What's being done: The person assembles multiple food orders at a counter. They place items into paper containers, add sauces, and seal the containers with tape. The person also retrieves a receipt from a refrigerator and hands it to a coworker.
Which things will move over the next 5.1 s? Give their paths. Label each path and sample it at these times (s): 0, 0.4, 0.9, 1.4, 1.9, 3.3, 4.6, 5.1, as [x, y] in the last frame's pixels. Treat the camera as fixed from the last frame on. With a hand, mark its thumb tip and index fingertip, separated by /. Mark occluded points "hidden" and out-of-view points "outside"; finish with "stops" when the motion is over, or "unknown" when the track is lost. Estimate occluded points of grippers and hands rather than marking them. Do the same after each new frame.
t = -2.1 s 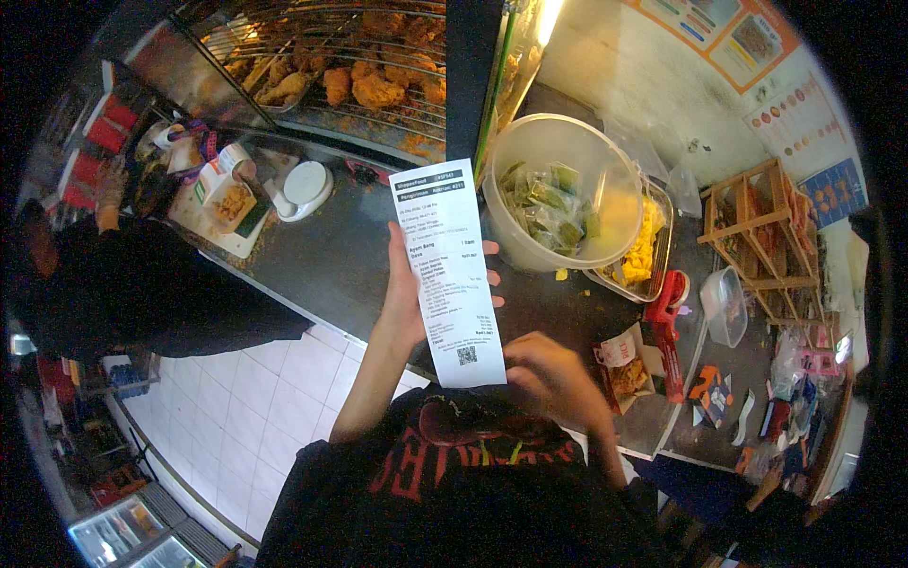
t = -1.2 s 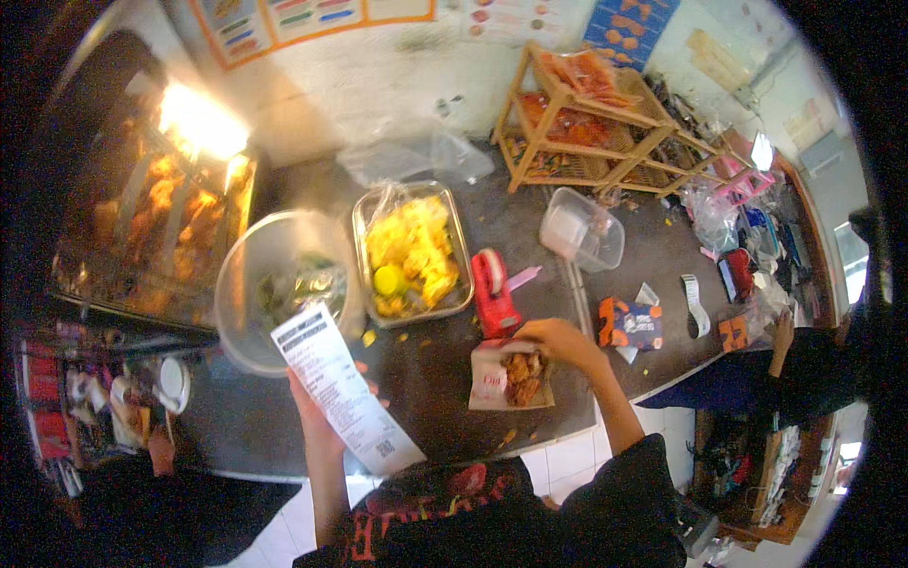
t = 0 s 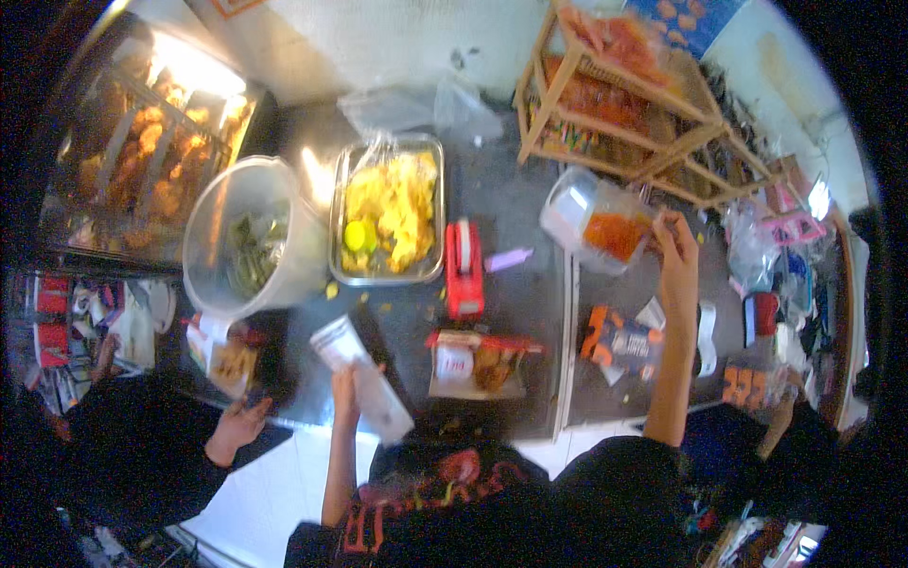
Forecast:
printed order receipt: [362, 378] [359, 372] [357, 370] [357, 370] [357, 370] [357, 370] [385, 384] [534, 336]
red chicken meal box: [478, 364] [478, 364] [478, 364] [484, 361] [482, 386] [391, 394] [302, 439] [518, 380]
orange sauce packet: [616, 233] [494, 364] [490, 363] [490, 363] hidden hidden hidden hidden
left hand: [344, 361]/[355, 356] [371, 384]/[350, 347] [374, 397]/[352, 352] [470, 337]/[433, 311] [428, 369]/[433, 353] [342, 384]/[363, 376] [299, 442]/[327, 444] [479, 354]/[489, 361]
right hand: [653, 218]/[651, 217] [465, 392]/[468, 387] [384, 384]/[390, 385] [509, 340]/[543, 324] [535, 365]/[526, 352] [473, 277]/[477, 275] [385, 350]/[397, 341] [574, 315]/[590, 302]

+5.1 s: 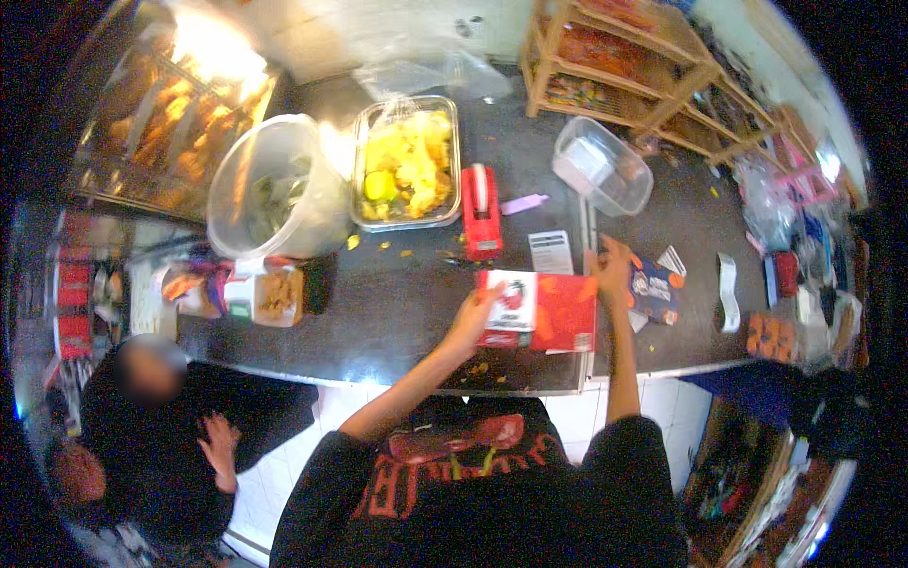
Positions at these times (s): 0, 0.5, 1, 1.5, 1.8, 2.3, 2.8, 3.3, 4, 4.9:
printed order receipt: [248, 268] [248, 268] [252, 278] [240, 328] [264, 328] [257, 331] [225, 342] [218, 379] [204, 375] [191, 373]
white, green and orange chicken carton: [265, 295] [265, 295] [278, 309] [433, 277] [406, 284] stops
green sauce packet: hidden hidden hidden hidden hidden hidden hidden hidden [280, 285] [289, 303]
left hand: [498, 288]/[508, 297] [316, 322]/[317, 321] [251, 280]/[254, 266] [234, 325]/[238, 307] [247, 312]/[254, 290] [212, 287]/[240, 262] [199, 325]/[225, 293] [194, 374]/[213, 346] [178, 362]/[192, 327] [173, 364]/[210, 353]
right hand: [590, 253]/[604, 241] [445, 282]/[444, 274] [325, 295]/[326, 287] [472, 298]/[491, 282] [292, 354]/[294, 340] [326, 373]/[329, 363] [264, 211]/[270, 213] [317, 189]/[313, 176] [288, 296]/[281, 281] [439, 212]/[441, 210]

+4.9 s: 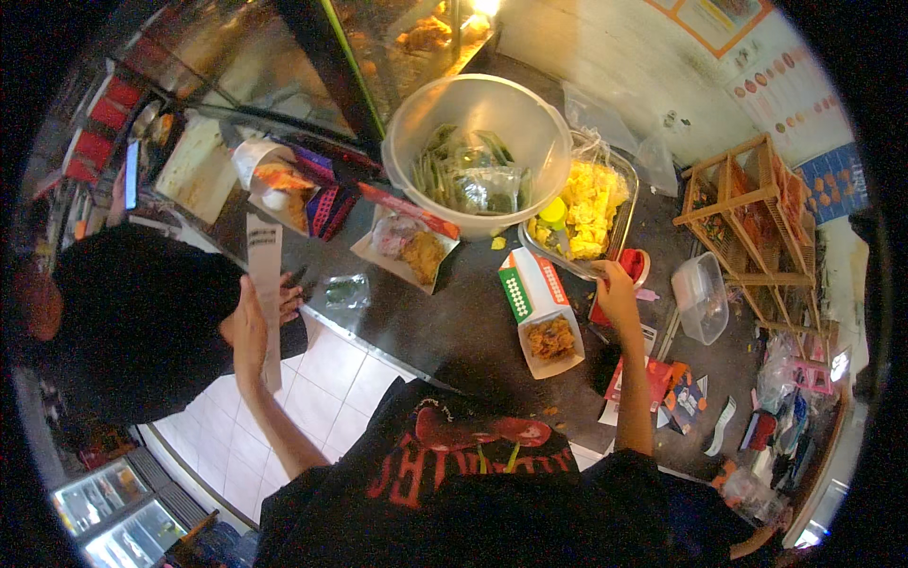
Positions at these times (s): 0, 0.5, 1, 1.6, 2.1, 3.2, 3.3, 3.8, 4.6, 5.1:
printed order receipt: [265, 298] [362, 266] [488, 277] [503, 283] [506, 276] [514, 274] [513, 276] [478, 300] [358, 346] [364, 334]
lime green scoop: [553, 212] [563, 219] [601, 192] [564, 207] [560, 224] [541, 240] [543, 240] [575, 249] [443, 241] [452, 234]
left hand: [240, 274]/[292, 279] [291, 232]/[367, 209] [493, 274]/[507, 286] [505, 252]/[525, 257] [509, 256]/[523, 259] [515, 246]/[526, 251] [513, 245]/[525, 249] [479, 301]/[498, 310] [321, 317]/[355, 306] [328, 306]/[365, 298]
right hand: [598, 270]/[599, 268] [566, 236]/[575, 224] [610, 221]/[611, 218] [565, 238]/[565, 236] [572, 232]/[570, 239] [544, 258]/[549, 259] [550, 246]/[553, 250] [586, 246]/[579, 251] [459, 282]/[453, 259] [466, 276]/[460, 252]

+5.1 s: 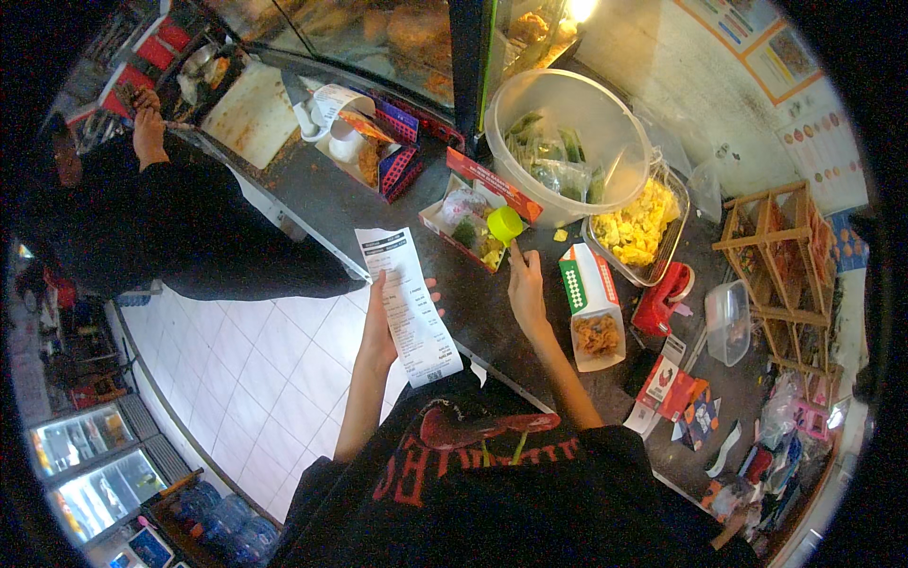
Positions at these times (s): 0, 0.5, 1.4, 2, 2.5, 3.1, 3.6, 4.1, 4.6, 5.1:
printed order receipt: [409, 305] [415, 302] [602, 247] [743, 301] [757, 293] [733, 303] [729, 326] [372, 485] [147, 538] [130, 526]
lime green scoop: [504, 223] [501, 212] [641, 210] [641, 210] [641, 210] [641, 210] hidden hidden hidden hidden
left hand: [377, 271]/[415, 270] [382, 269]/[422, 266] [559, 199]/[627, 233] [737, 244]/[762, 276] [754, 241]/[772, 270] [729, 253]/[744, 280] [720, 272]/[747, 306] [301, 477]/[345, 443] [139, 553]/[123, 522] [130, 546]/[112, 515]
right hand: [513, 266]/[511, 240] [523, 251]/[517, 231] [624, 308]/[621, 279] [734, 370]/[730, 359] [767, 341]/[763, 333] [757, 330]/[755, 323] [676, 391]/[673, 375] [526, 389]/[515, 376] [339, 407]/[351, 402] [243, 451]/[247, 445]

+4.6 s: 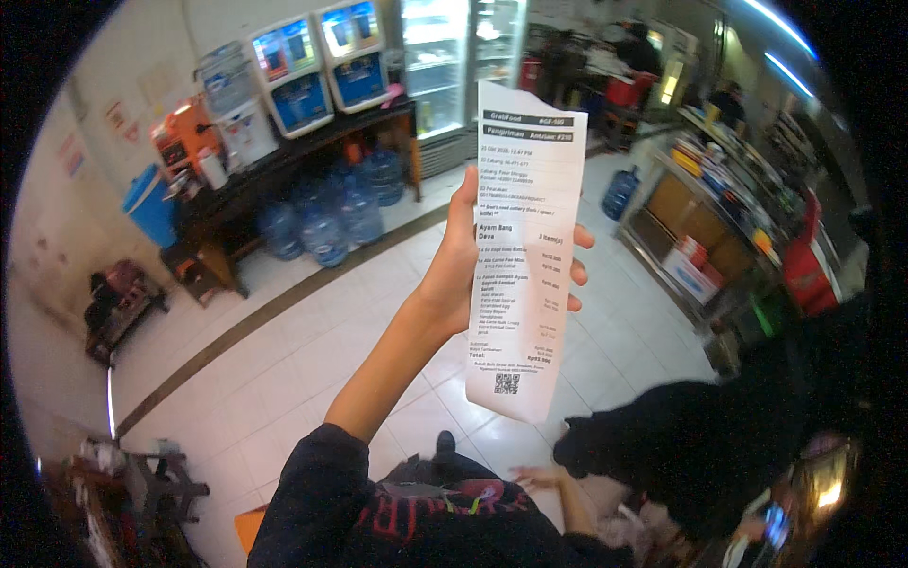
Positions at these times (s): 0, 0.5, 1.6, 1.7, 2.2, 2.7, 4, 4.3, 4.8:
printed order receipt: [521, 253] [453, 129] [430, 252] [429, 257] [474, 158] [487, 99] [490, 72] [497, 73] [504, 80]
glass refrigerator door: [499, 50] [499, 50] [499, 50] [499, 50] [506, 29] [537, 21] [577, 60] [571, 55] [545, 16]
white plastic bin: hidden hidden [479, 57] [479, 57] [479, 57] [479, 57] [478, 75] [480, 76] [477, 84]
left hand: [463, 168]/[570, 197] [405, 98]/[475, 93] [430, 295]/[417, 299] [437, 251]/[426, 254] [479, 162]/[475, 164] [487, 103]/[481, 101] [479, 73]/[480, 70] [486, 75]/[489, 69] [495, 86]/[497, 74]
right hand: [519, 474]/[512, 475] [459, 318]/[458, 318] [483, 106]/[483, 105] [478, 67]/[481, 64] [470, 35]/[473, 43] [537, 45]/[536, 50] [620, 65]/[632, 69] [618, 63]/[627, 65] [488, 83]/[485, 84]

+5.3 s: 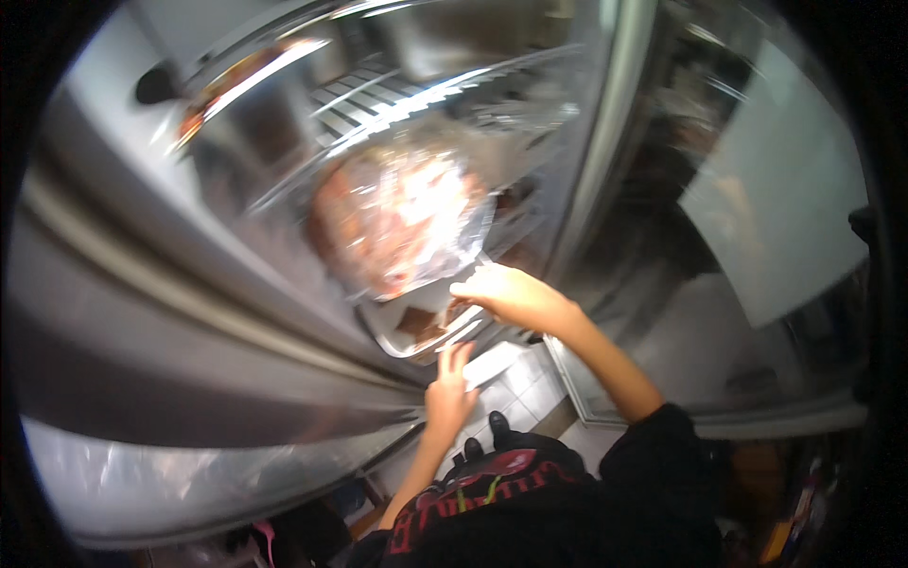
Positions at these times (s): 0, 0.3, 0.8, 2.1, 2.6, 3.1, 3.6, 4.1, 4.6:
printed order receipt: [491, 364] [475, 341] [559, 432] outside outside outside hidden hidden hidden
glass refrigerator door: [724, 227] [760, 253] [791, 246] hidden hidden hidden hidden hidden hidden
brown sauce packet: [458, 304] [841, 454] hidden hidden hidden hidden hidden hidden hidden
left hand: [472, 388]/[472, 345] [457, 367]/[458, 325] [540, 442]/[554, 422] outside outside outside unknown

